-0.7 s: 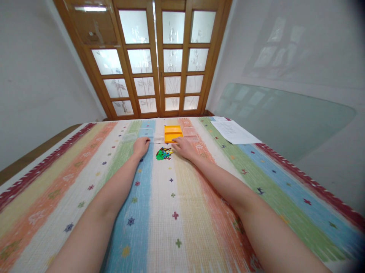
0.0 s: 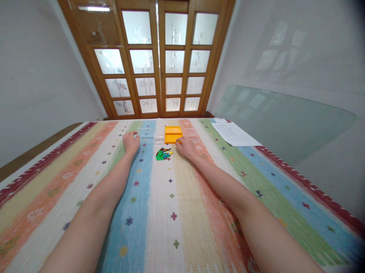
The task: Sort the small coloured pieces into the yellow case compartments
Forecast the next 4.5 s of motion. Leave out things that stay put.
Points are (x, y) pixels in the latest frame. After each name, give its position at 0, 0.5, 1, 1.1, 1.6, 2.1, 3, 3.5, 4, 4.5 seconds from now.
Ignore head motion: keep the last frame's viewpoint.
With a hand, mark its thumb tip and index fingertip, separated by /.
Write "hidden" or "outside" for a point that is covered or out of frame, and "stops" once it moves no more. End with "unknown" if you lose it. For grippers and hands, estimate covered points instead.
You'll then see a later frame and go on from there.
clear plastic hinged box: (132, 137) (130, 139) (136, 138) (148, 145) (160, 149) (165, 153) (126, 137) (130, 136) stops
left hand: (138, 136)/(138, 134) (129, 144)/(127, 137) (141, 141)/(138, 135) (151, 146)/(150, 140) (165, 155)/(161, 146) (159, 157)/(164, 148) (124, 143)/(125, 140) (134, 147)/(135, 142) (135, 148)/(136, 143) (139, 149)/(140, 144)
right hand: (178, 143)/(176, 143) (176, 144)/(174, 144) (171, 145)/(169, 145) (169, 147)/(166, 145) (168, 148)/(166, 149) (175, 138)/(174, 141) (174, 142)/(173, 145) (173, 143)/(173, 147) stops

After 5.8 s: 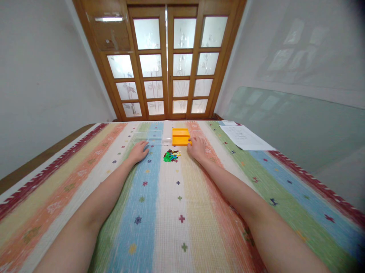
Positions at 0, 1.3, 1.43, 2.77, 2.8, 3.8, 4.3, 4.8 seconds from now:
left hand: (149, 150)/(150, 144) (167, 157)/(170, 150) (174, 162)/(176, 151) (164, 154)/(166, 152) (164, 154)/(165, 152) (162, 150)/(163, 150) (160, 146)/(162, 146) (158, 145)/(160, 144)
right hand: (190, 144)/(189, 142) (188, 144)/(186, 143) (185, 146)/(182, 146) (181, 151)/(178, 152) (181, 151)/(178, 152) (181, 150)/(178, 150) (181, 153)/(178, 154) (181, 154)/(178, 154)

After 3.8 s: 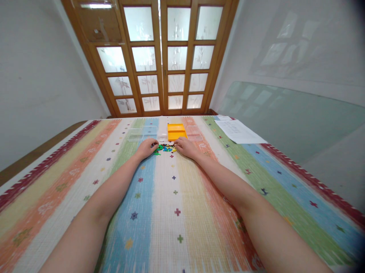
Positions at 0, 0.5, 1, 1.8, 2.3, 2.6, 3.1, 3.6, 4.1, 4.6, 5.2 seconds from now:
left hand: (158, 146)/(159, 146) (155, 142)/(157, 142) (153, 141)/(155, 140) (152, 141)/(155, 140) (152, 141)/(154, 139) (149, 139)/(151, 137) (130, 137)/(131, 133) (133, 138)/(132, 132) (149, 140)/(152, 138) (154, 147)/(157, 147) (156, 147)/(156, 146)
right hand: (177, 145)/(174, 145) (177, 148)/(173, 149) (176, 149)/(174, 150) (170, 154)/(164, 149) (169, 154)/(165, 153) (169, 152)/(167, 153) (172, 147)/(170, 147) (176, 144)/(173, 144) (195, 134)/(191, 131) (189, 136)/(187, 132) (180, 141)/(177, 140)

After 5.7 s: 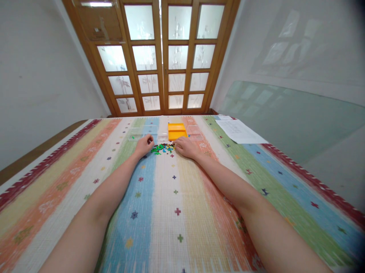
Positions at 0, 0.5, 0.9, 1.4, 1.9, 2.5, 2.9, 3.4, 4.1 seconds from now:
left hand: (153, 143)/(153, 142) (149, 138)/(151, 138) (140, 136)/(141, 132) (141, 137)/(138, 130) (153, 142)/(155, 140) (160, 147)/(164, 146) (161, 148)/(164, 146) (161, 148)/(165, 147) (164, 149)/(167, 149)
right hand: (176, 147)/(172, 145) (176, 149)/(171, 149) (172, 151)/(167, 148) (171, 152)/(165, 152) (176, 142)/(173, 140) (180, 141)/(176, 136) (177, 147)/(176, 146) stops

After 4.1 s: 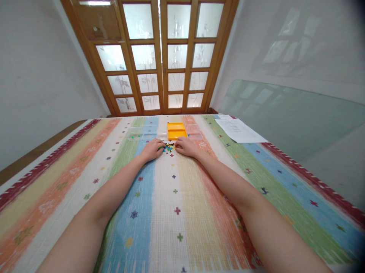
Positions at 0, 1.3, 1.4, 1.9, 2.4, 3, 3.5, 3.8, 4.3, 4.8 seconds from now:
small dark brown piece: hidden hidden hidden hidden hidden (156, 144) (151, 138) (151, 137) (150, 135) (154, 136)
left hand: (163, 149)/(167, 148) (157, 143)/(160, 142) (155, 142)/(158, 142) (138, 136)/(140, 133) (139, 136)/(139, 132) (156, 146)/(156, 146) (151, 140)/(151, 140) (149, 138)/(149, 137) (148, 137)/(149, 133) (152, 146)/(155, 145)
right hand: (176, 148)/(175, 148) (172, 141)/(169, 141) (173, 141)/(170, 142) (172, 144)/(169, 146) stops

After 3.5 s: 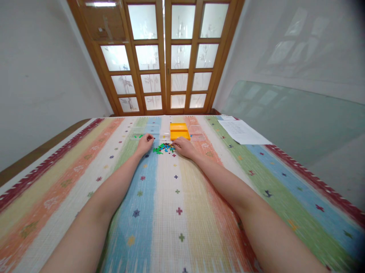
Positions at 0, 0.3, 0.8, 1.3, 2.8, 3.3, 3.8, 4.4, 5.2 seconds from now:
left hand: (153, 140)/(154, 140) (152, 138)/(152, 137) (151, 137)/(152, 133) (155, 146)/(158, 145) (139, 133)/(140, 133) (141, 135)/(141, 132) (157, 143)/(160, 141) (162, 147)/(166, 145) (162, 147)/(166, 145)

